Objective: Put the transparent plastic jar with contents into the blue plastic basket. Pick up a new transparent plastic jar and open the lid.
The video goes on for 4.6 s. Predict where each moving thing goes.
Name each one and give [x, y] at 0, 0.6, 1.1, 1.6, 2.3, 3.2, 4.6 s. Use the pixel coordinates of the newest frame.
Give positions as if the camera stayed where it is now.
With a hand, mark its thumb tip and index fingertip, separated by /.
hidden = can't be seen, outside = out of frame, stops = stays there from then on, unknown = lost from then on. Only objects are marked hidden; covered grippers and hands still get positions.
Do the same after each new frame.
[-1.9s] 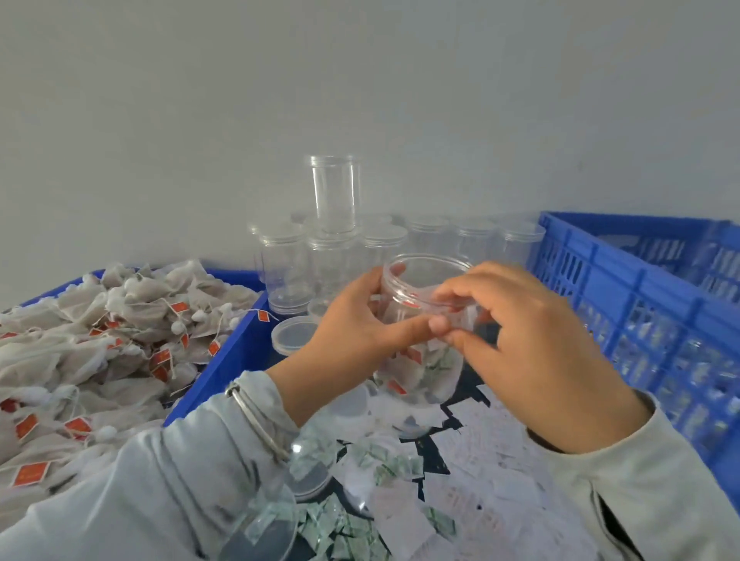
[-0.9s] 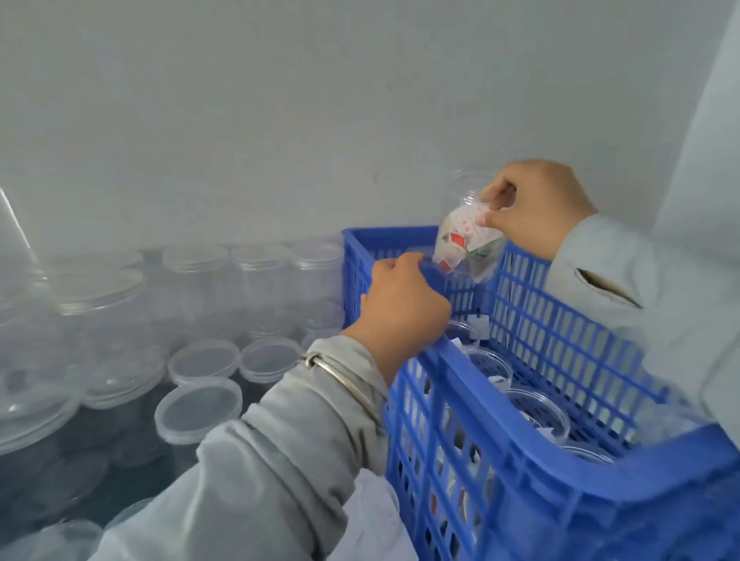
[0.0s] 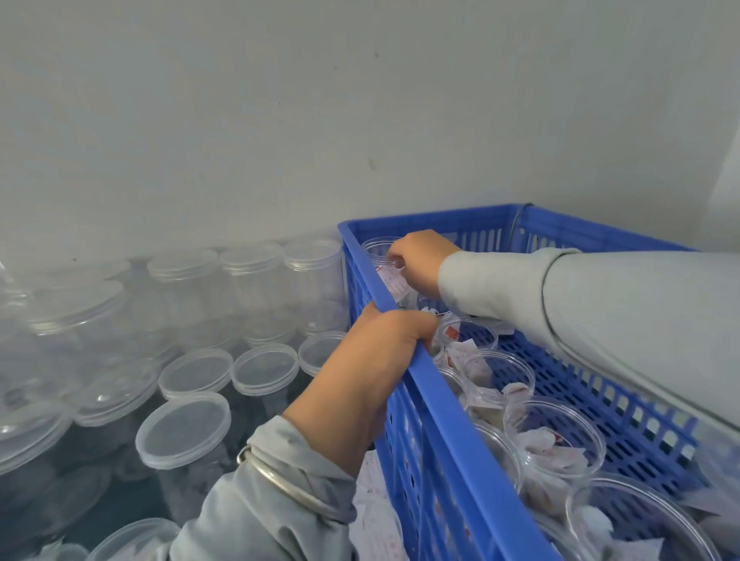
clear plastic jar: [87, 345] [87, 345] [87, 345] [87, 345] [57, 345] outside outside
clear round jar lid: [72, 305] [72, 305] [72, 305] [72, 305] [24, 300] outside outside
left hand: [429, 350]/[422, 329] [432, 342]/[418, 327] [434, 320]/[425, 315] [92, 436]/[100, 425] outside outside outside
right hand: [413, 261]/[390, 259] [421, 264]/[397, 259] [391, 210]/[361, 175] [108, 337]/[114, 302] outside/[117, 315] outside outside

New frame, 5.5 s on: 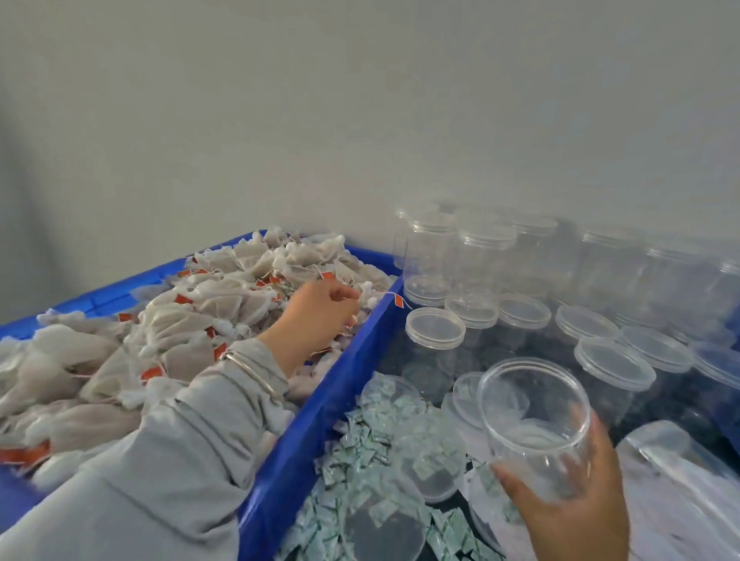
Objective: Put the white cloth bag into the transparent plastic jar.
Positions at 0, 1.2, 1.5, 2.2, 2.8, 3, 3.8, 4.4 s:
clear plastic jar: [536, 430] [452, 451] [448, 450] [444, 452] [440, 455] stops
white cloth bag with red tag: hidden [279, 288] [357, 313] [445, 479] [440, 486] [439, 486] [437, 490] [441, 502]
white cloth bag with red tag: hidden hidden hidden hidden [269, 320] [271, 320] [424, 396] [435, 484]
left hand: [355, 301]/[362, 302] [283, 288]/[283, 284] [347, 294]/[353, 294] [367, 324]/[379, 318] [277, 345]/[265, 312] [275, 361]/[264, 342] [430, 385]/[428, 382] [434, 397]/[436, 384]
right hand: [478, 482]/[567, 398] [411, 528]/[474, 424] [407, 538]/[465, 425] [404, 531]/[462, 421] [393, 535]/[455, 430] [398, 554]/[458, 429] [393, 526]/[453, 426] [399, 515]/[460, 428]

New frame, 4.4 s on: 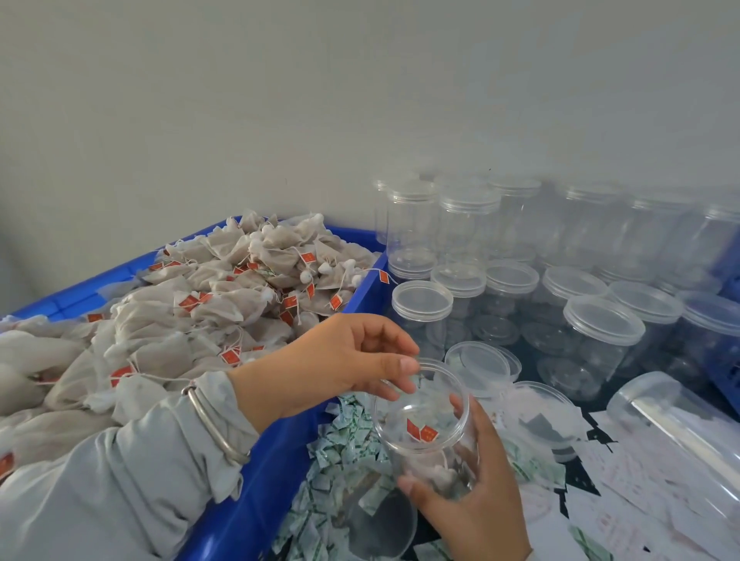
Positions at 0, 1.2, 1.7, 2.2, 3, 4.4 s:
white cloth bag with red tag: hidden [257, 297] [304, 272] [403, 359] [429, 441] hidden
white cloth bag with red tag: hidden hidden hidden hidden [267, 303] [405, 403]
left hand: [418, 368]/[421, 355] [249, 297]/[249, 309] [300, 256]/[314, 263] [421, 346]/[420, 354] [267, 290]/[277, 284] [421, 372]/[423, 369]
right hand: [394, 489]/[450, 398] [381, 509]/[440, 392] [385, 509]/[440, 395] [388, 498]/[444, 398] [383, 507]/[435, 399] [388, 499]/[437, 402]

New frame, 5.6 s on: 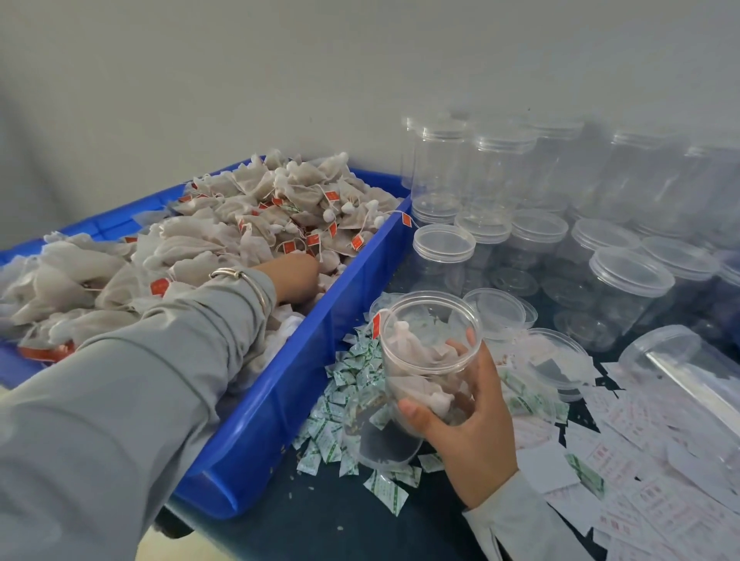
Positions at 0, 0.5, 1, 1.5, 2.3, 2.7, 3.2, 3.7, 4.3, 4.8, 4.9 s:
clear plastic jar: [431, 361] [431, 359] [426, 361] [422, 363] [419, 364] [420, 365] [418, 364] [417, 363] [426, 362] [478, 346] [466, 346]
white cloth bag with red tag: [414, 353] [414, 350] [409, 352] [406, 355] [404, 356] [404, 357] [402, 356] [401, 356] [406, 358] [450, 327] [444, 336]
white cloth bag with red tag: hidden [331, 264] [329, 258] [365, 240] [322, 274] [321, 279] [323, 270] [318, 275] [422, 282] [493, 340] [483, 343]
left hand: [313, 285]/[310, 282] [326, 235]/[321, 253] [330, 200]/[334, 209] [354, 180]/[373, 188] [312, 195]/[321, 161] [328, 242]/[327, 162] [312, 205]/[326, 180] [320, 215]/[325, 179] [410, 120]/[441, 65] [413, 223]/[441, 211] [413, 232]/[435, 228]
right hand: [400, 414]/[448, 330] [392, 413]/[454, 327] [390, 420]/[446, 331] [390, 426]/[444, 332] [388, 426]/[441, 332] [388, 425]/[439, 337] [385, 426]/[439, 336] [386, 424]/[438, 335] [388, 428]/[443, 331] [426, 385]/[492, 318] [419, 386]/[486, 320]

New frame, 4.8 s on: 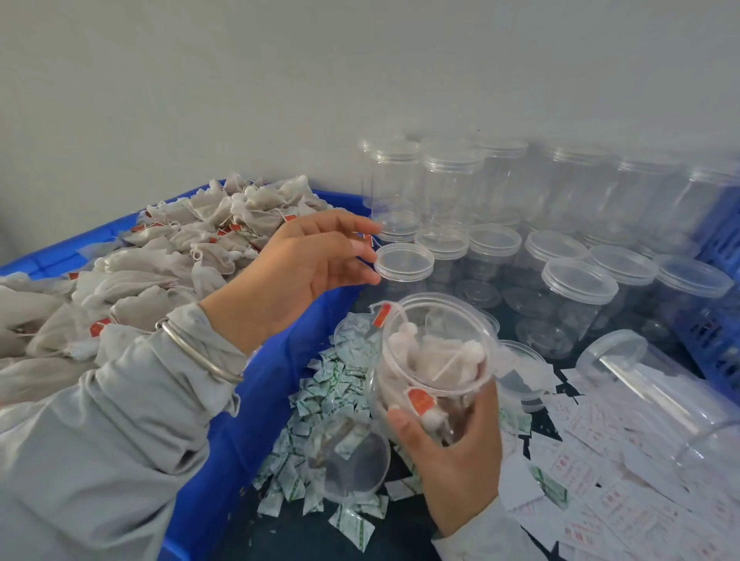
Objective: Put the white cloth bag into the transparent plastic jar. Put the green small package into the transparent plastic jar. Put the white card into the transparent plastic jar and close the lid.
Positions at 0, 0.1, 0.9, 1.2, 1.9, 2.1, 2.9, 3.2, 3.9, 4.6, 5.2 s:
clear plastic jar: [432, 368] [421, 369] [416, 367] [368, 303] [389, 328] [408, 342] [408, 348] [412, 346] [410, 348] [411, 353] [410, 354]
white cloth bag with red tag: [446, 361] [437, 364] [424, 375] [374, 319] [386, 342] [403, 356] [404, 368] [406, 368] [403, 369] [404, 375] [403, 379]
small green packet: hidden hidden hidden hidden [465, 375] [500, 318] [412, 360] [415, 361] [413, 362] [414, 369] hidden
white card with red print: hidden hidden hidden hidden hidden hidden [508, 479] [508, 479] [508, 479] [516, 452] [544, 370]
left hand: [360, 250]/[385, 237] [364, 256]/[383, 253] [435, 378]/[441, 305] [406, 290]/[374, 242] [424, 344]/[409, 270] [432, 371]/[423, 276] [451, 355]/[431, 276] [454, 352]/[424, 272] [444, 358]/[419, 275] [451, 371]/[422, 280] [449, 366]/[431, 279]
right hand: [381, 414]/[446, 337] [375, 414]/[441, 340] [386, 405]/[439, 326] [431, 410]/[409, 405] [467, 370]/[460, 355] [502, 311]/[509, 293] [518, 388]/[494, 371] [525, 403]/[498, 372] [521, 426]/[509, 394] [528, 419]/[519, 430] [580, 372]/[569, 370]

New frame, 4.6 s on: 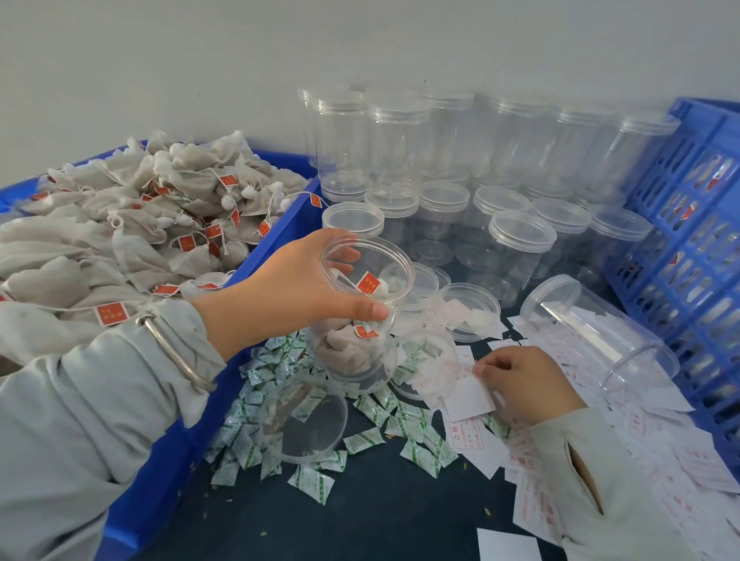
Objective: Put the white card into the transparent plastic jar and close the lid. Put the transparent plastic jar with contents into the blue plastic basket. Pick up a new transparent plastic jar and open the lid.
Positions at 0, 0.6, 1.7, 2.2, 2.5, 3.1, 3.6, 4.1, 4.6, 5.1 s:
clear plastic jar: [358, 307] [356, 307] [403, 275] outside outside outside outside hidden hidden hidden
white cloth bag with red tag: [353, 331] [351, 334] [387, 315] outside outside hidden hidden hidden hidden hidden
small green packet: [363, 324] hidden hidden outside outside hidden hidden hidden hidden hidden
white card with red print: [467, 396] [491, 318] [452, 277] outside outside hidden hidden hidden hidden hidden
empty clear lidded jar: [511, 257] [511, 257] [511, 257] [511, 257] [511, 257] [511, 257] [511, 257] [506, 257] [495, 224] [406, 303]
left hand: [398, 320]/[368, 235] [394, 315]/[377, 231] [459, 282]/[425, 198] outside outside outside [582, 166]/[600, 151] [379, 261]/[388, 252] [371, 253]/[371, 226] [403, 336]/[400, 220]
right hand: [476, 364]/[469, 376] [522, 316]/[513, 315] [432, 301]/[428, 261] outside outside outside outside [505, 223]/[530, 205] [467, 232]/[537, 174] [377, 333]/[425, 238]

